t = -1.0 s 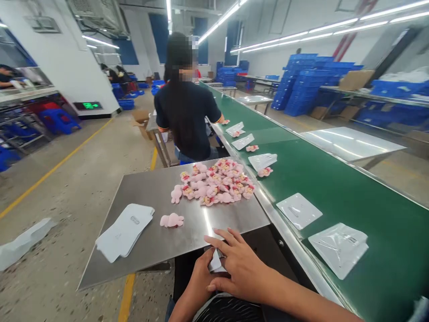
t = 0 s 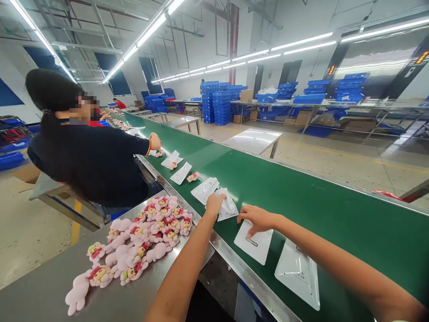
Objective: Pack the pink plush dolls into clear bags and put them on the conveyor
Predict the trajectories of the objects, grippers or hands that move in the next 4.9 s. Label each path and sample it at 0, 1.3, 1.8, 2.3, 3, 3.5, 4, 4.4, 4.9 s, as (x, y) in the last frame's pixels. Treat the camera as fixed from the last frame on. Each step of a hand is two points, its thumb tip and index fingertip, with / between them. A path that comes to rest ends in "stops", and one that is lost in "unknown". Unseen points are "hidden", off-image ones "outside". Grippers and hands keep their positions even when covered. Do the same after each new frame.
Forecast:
clear bag with white back: (227, 205) (271, 224) (271, 224) (271, 224) (271, 224) hidden hidden hidden hidden
clear bag with white back: (255, 240) (211, 256) (217, 259) (206, 220) (299, 262) (299, 262) (299, 262) (299, 262) hidden
pink plush doll: (193, 177) (193, 177) (193, 177) (216, 196) hidden hidden hidden (267, 210) (236, 247)
clear bag with white back: hidden hidden hidden hidden hidden (220, 169) (230, 195) (223, 229) (233, 259)
left hand: (226, 196)/(226, 196) (220, 258)/(217, 254) (233, 267)/(230, 249) (208, 209)/(208, 212) (215, 222)/(217, 211) (214, 209)/(216, 204) (223, 193)/(222, 188) (229, 232)/(227, 229) (239, 266)/(237, 260)
right hand: (250, 237)/(241, 224) (228, 208)/(231, 213) (221, 256)/(223, 261) (213, 192)/(219, 196) (202, 170)/(205, 169) (224, 166)/(224, 168) (244, 197)/(241, 196) (267, 204)/(272, 211) (239, 233)/(243, 240)

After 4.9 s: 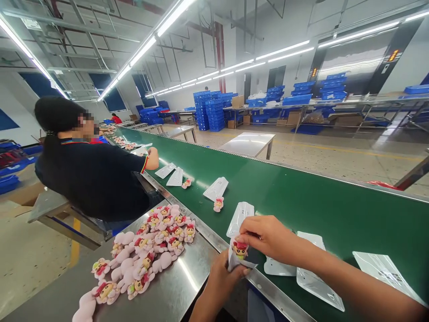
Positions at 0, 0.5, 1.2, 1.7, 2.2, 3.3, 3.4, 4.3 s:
clear bag with white back: (239, 260) (225, 253) (215, 221) (229, 216) (230, 225) hidden hidden hidden
pink plush doll: (219, 204) (219, 204) (202, 184) (192, 194) (184, 263) (190, 257) stops
pink plush doll: (187, 183) (187, 183) (194, 190) (183, 199) (171, 271) (179, 262) stops
left hand: (245, 266)/(242, 261) (229, 252)/(229, 252) (214, 212)/(216, 211) (232, 212)/(216, 200) outside outside outside outside
right hand: (241, 232)/(246, 239) (224, 220)/(224, 227) (202, 183)/(207, 184) (189, 190)/(194, 191) (177, 244)/(180, 245) outside outside outside

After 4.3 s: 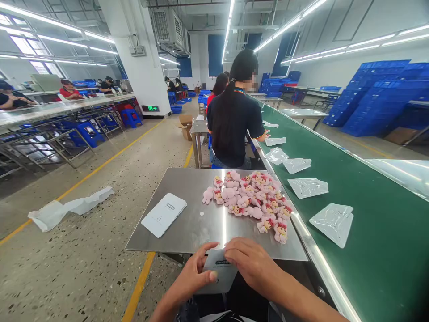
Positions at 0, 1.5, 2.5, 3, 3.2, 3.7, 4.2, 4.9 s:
clear bag with white back: (218, 271) (256, 264) (294, 296) hidden hidden hidden hidden hidden
clear bag with white back: (164, 214) (164, 214) (164, 214) (165, 208) (166, 207) (184, 216) (190, 261) (226, 257)
left hand: (219, 272)/(222, 247) (262, 276)/(257, 269) outside/(295, 282) (179, 216)/(170, 203) (175, 216)/(175, 207) (178, 231)/(184, 221) (187, 251)/(191, 251) (228, 265)/(225, 263)
right hand: (232, 258)/(225, 261) (285, 217)/(289, 217) (305, 306)/(295, 300) unknown

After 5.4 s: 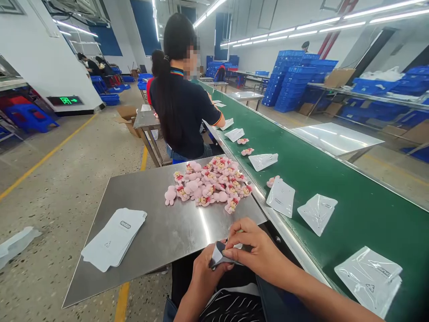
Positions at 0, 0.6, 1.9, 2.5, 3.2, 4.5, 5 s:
clear bag with white back: (225, 255) (226, 248) outside hidden hidden hidden hidden
clear bag with white back: (281, 197) (281, 197) (389, 258) outside (426, 286) hidden hidden
pink plush doll: (271, 182) (271, 182) (271, 182) (271, 182) (383, 262) hidden hidden
pair of pink plush dolls: (245, 147) (245, 147) (245, 147) (245, 147) (245, 147) (307, 197) (298, 218)
left hand: (230, 263)/(226, 248) (230, 256)/(226, 257) (325, 240)/(316, 240) (326, 243)/(316, 252) (314, 265)/(304, 267) (308, 210)/(303, 193) (291, 224)/(293, 210)
right hand: (229, 248)/(227, 251) (232, 200)/(240, 200) outside (385, 309)/(363, 285) (359, 243)/(358, 253) unknown

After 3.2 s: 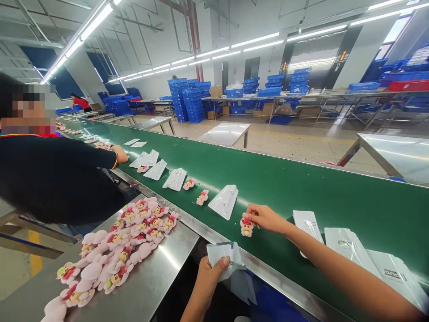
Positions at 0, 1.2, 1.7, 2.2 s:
pair of pink plush dolls: (196, 191) (210, 196) (191, 236) (7, 296)
left hand: (229, 257)/(231, 262) (224, 203)/(217, 190) (208, 230)/(205, 217) (35, 285)/(32, 290)

